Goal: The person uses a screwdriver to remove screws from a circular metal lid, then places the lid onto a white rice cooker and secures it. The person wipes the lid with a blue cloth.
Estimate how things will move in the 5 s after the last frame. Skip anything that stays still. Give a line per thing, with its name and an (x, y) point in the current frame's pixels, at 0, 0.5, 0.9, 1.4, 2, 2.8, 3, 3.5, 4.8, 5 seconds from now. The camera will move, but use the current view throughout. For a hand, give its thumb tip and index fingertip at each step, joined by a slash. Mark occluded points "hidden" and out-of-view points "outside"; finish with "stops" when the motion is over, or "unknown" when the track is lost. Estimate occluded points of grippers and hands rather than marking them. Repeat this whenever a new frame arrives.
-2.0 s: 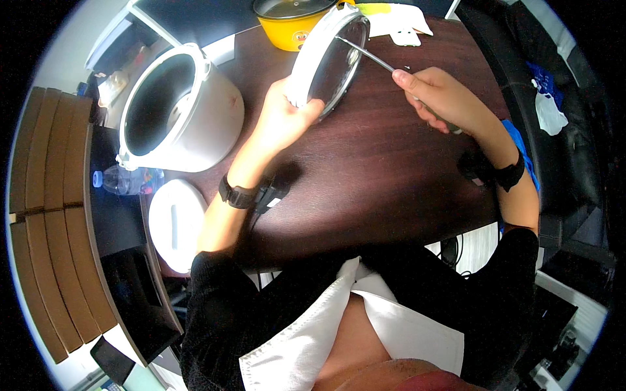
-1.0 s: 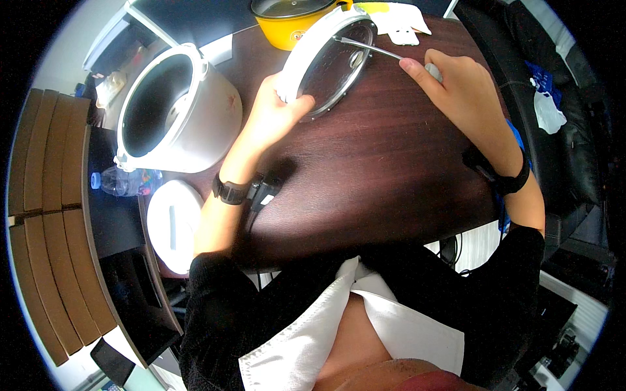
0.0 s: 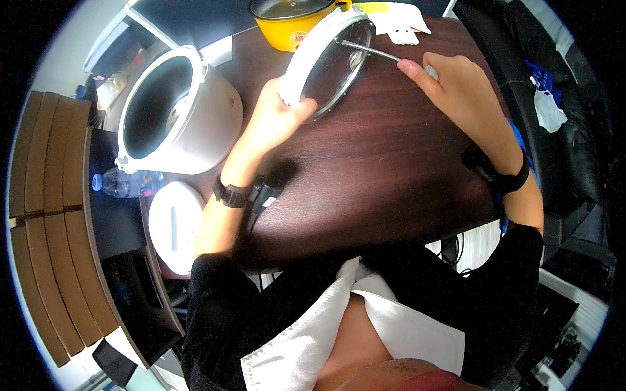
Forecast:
screwdriver with gray and white handle: (409, 64) (400, 76) (413, 61) (412, 60) (388, 94) (407, 64) (404, 64) (406, 64) (413, 70) (412, 67)
left hand: (315, 102)/(299, 110) (318, 101)/(300, 108) (313, 105)/(312, 58) (311, 106)/(309, 55) (312, 103)/(308, 54) (306, 99)/(304, 53) (306, 100)/(304, 54) (309, 100)/(307, 54) (313, 104)/(314, 54) (314, 104)/(318, 59)
right hand: (403, 67)/(439, 84) (391, 72)/(418, 108) (406, 65)/(441, 75) (405, 63)/(440, 76) (381, 76)/(405, 124) (398, 68)/(432, 85) (397, 68)/(430, 85) (399, 67)/(432, 83) (407, 70)/(439, 89) (404, 69)/(437, 87)

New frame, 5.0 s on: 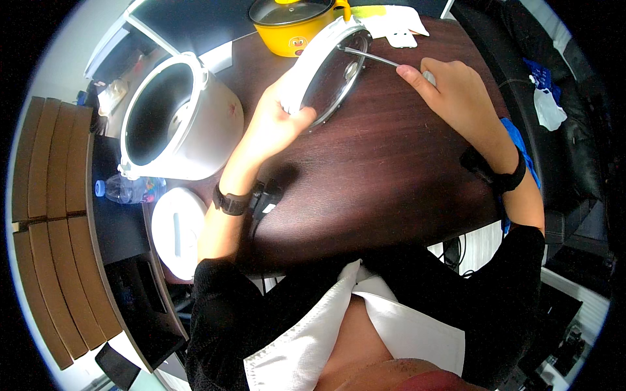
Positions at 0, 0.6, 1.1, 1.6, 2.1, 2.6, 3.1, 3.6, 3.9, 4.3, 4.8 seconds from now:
screwdriver with gray and white handle: (408, 70) (407, 83) (407, 71) (398, 81) (405, 68) (394, 81) (408, 79) (414, 73) (406, 70) (402, 71) (391, 102)
right hand: (399, 73)/(433, 89) (397, 82)/(426, 105) (398, 73)/(430, 89) (390, 76)/(417, 106) (398, 71)/(433, 86) (384, 71)/(411, 107) (399, 78)/(433, 107) (406, 76)/(437, 90) (399, 74)/(432, 90) (395, 76)/(428, 93) (384, 87)/(409, 129)

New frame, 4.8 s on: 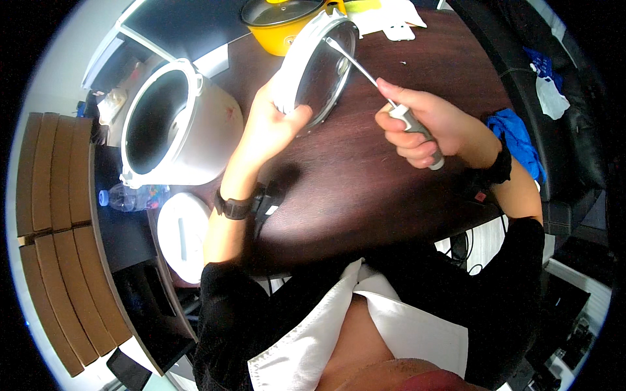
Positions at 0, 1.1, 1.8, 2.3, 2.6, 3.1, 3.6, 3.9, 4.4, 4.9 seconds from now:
screwdriver with gray and white handle: (388, 99) (403, 66) (401, 46) (386, 83) (402, 79) (402, 66) (402, 59) (396, 55) (383, 87) (377, 102)
left hand: (306, 108)/(308, 71) (305, 108)/(304, 82) (303, 115)/(309, 79) (305, 110)/(300, 99) (296, 115)/(303, 77) (293, 115)/(299, 76) (292, 115)/(298, 79) (295, 113)/(295, 96) (298, 113)/(292, 108) (297, 113)/(301, 80)
right hand: (380, 84)/(408, 125) (399, 69)/(431, 81) (397, 51)/(422, 47) (376, 71)/(408, 110) (391, 73)/(423, 100) (396, 71)/(427, 78) (398, 66)/(432, 75) (390, 62)/(425, 71) (374, 76)/(406, 115) (366, 81)/(392, 131)

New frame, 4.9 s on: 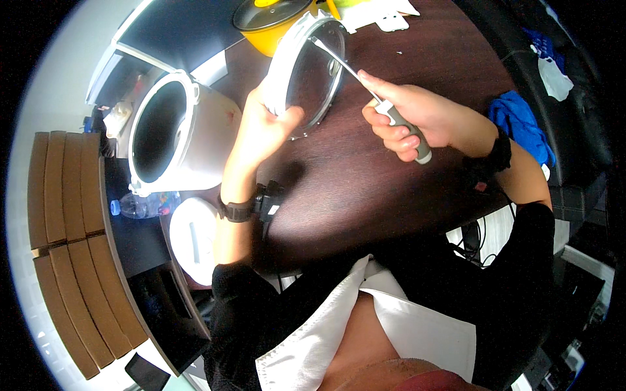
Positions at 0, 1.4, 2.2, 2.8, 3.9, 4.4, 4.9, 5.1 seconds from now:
screwdriver with gray and white handle: (374, 94) (391, 54) (378, 71) (389, 65) (372, 63) (384, 45) (376, 71) (378, 82)
right hand: (361, 74)/(391, 121) (384, 57)/(421, 66) (365, 64)/(401, 96) (377, 65)/(416, 86) (362, 60)/(397, 80) (377, 51)/(419, 59) (365, 62)/(403, 94) (365, 66)/(401, 106)

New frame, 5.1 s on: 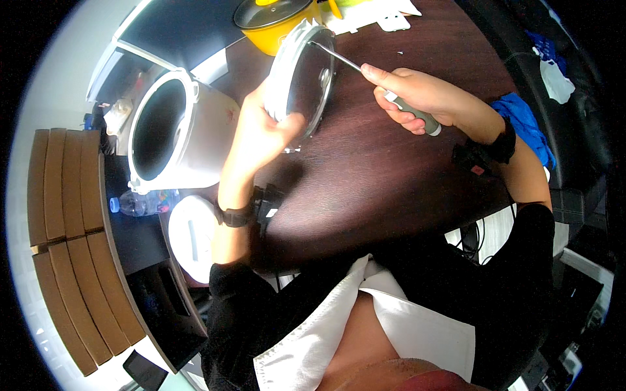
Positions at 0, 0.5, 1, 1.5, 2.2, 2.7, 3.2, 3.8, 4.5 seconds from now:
round metal lid with white rim: (300, 83) (300, 82) (298, 84) (299, 85) (302, 83) (317, 71) (329, 73) (331, 83) (313, 86)
screwdriver with gray and white handle: (376, 82) (384, 52) (375, 43) (377, 50) (411, 43) (383, 34) (388, 22) (390, 40) (401, 38)
left hand: (294, 116)/(298, 81) (281, 112)/(286, 73) (282, 114)/(288, 79) (295, 118)/(297, 83) (287, 108)/(286, 72) (271, 81)/(273, 71) (287, 80)/(281, 67) (309, 95)/(299, 72) (293, 110)/(290, 104)
right hand: (362, 66)/(398, 107) (377, 57)/(416, 64) (369, 51)/(408, 52) (368, 55)/(410, 66) (394, 39)/(404, 58) (361, 29)/(359, 39) (360, 39)/(371, 25) (355, 57)/(370, 32) (380, 55)/(391, 40)

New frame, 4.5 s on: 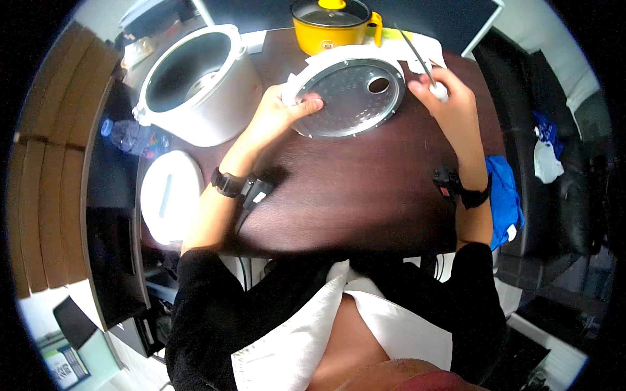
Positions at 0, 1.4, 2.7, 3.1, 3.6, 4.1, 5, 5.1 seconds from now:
round metal lid with white rim: (345, 92) (359, 78) (357, 79) (356, 79) (355, 79) (351, 80) (340, 76) (340, 75)
screwdriver with gray and white handle: (433, 82) (423, 99) (429, 97) (425, 97) (425, 96) (417, 96) (424, 93) (422, 90)
left hand: (320, 104)/(318, 99) (340, 93)/(337, 90) (345, 100)/(341, 83) (332, 95)/(334, 60) (330, 96)/(335, 65) (329, 97)/(336, 68) (319, 85)/(327, 58) (319, 84)/(326, 58)
right hand: (411, 89)/(424, 81) (428, 119)/(434, 100) (434, 115)/(439, 96) (431, 115)/(435, 94) (430, 114)/(435, 92) (422, 113)/(423, 99) (427, 111)/(431, 92) (425, 108)/(430, 88)

